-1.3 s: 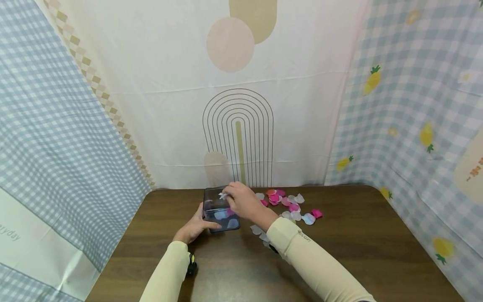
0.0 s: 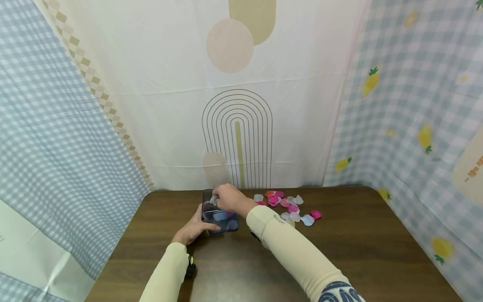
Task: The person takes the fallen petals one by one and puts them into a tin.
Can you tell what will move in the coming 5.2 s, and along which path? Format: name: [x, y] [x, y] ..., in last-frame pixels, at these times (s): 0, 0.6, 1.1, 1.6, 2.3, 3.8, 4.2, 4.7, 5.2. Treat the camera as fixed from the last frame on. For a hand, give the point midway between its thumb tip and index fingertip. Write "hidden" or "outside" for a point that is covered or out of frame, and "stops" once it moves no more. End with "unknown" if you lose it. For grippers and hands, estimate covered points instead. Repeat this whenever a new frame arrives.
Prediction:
pale blue-white petal: [214, 200] [214, 201] [213, 201] [214, 202] [217, 215] hidden hidden hidden hidden
right hand: [218, 200] [218, 200] [218, 199] [218, 199] [217, 201] [250, 191] [279, 202] [278, 206] [284, 212]

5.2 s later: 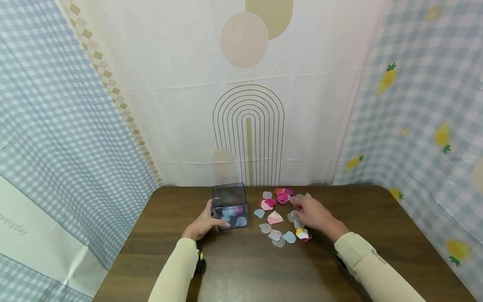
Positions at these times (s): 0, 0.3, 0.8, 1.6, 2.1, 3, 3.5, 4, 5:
white petal: hidden hidden hidden [294, 211] [291, 205] [255, 198] [254, 199] [242, 192] [228, 198]
right hand: [294, 210] [293, 217] [294, 215] [295, 215] [292, 205] [256, 198] [254, 199] [242, 192] [229, 197]

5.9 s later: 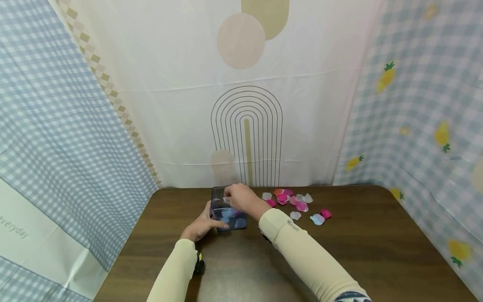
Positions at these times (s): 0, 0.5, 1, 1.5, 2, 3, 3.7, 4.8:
white petal: [227, 200] [226, 200] [227, 204] [230, 214] hidden hidden hidden hidden
right hand: [227, 199] [227, 199] [226, 199] [226, 198] [226, 196] [302, 199] [304, 206] [296, 208]

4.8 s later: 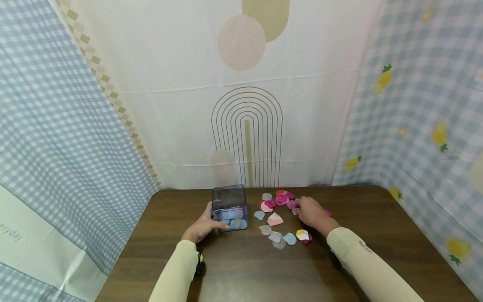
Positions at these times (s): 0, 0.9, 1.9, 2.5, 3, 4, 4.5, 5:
pink and white petal: [297, 206] [295, 205] [290, 199] [281, 198] [260, 195] [226, 193] [223, 195] [225, 198]
right hand: [296, 209] [299, 207] [291, 202] [281, 201] [260, 196] [226, 194] [224, 195] [225, 198]

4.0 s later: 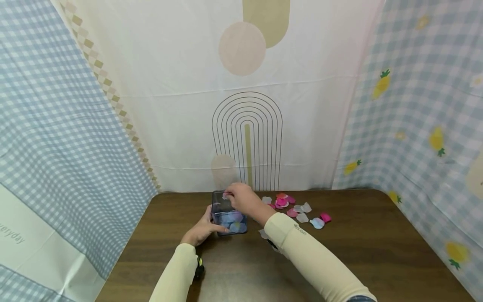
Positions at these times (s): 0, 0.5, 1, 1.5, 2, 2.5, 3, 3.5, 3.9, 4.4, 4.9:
pink and white petal: [226, 196] [223, 198] [225, 201] [224, 202] [224, 201] [223, 205] [225, 217] hidden hidden hidden hidden
right hand: [226, 197] [224, 198] [225, 201] [225, 202] [224, 202] [223, 201] [223, 202] [223, 201] [224, 200] [236, 191] [297, 199]

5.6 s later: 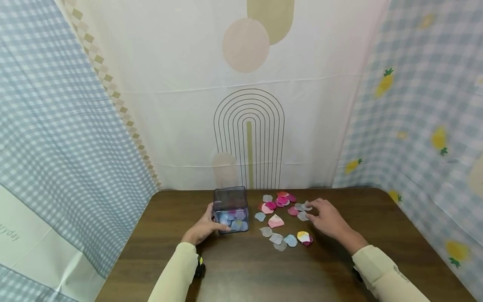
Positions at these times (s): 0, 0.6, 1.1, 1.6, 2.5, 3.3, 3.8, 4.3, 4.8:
light blue petal: [318, 221] [318, 221] [316, 217] [313, 216] [317, 211] [319, 213] [301, 207] [280, 213] [278, 211]
right hand: [307, 210] [320, 217] [322, 219] [320, 216] [319, 215] [323, 216] [304, 209] [284, 214] [280, 211]

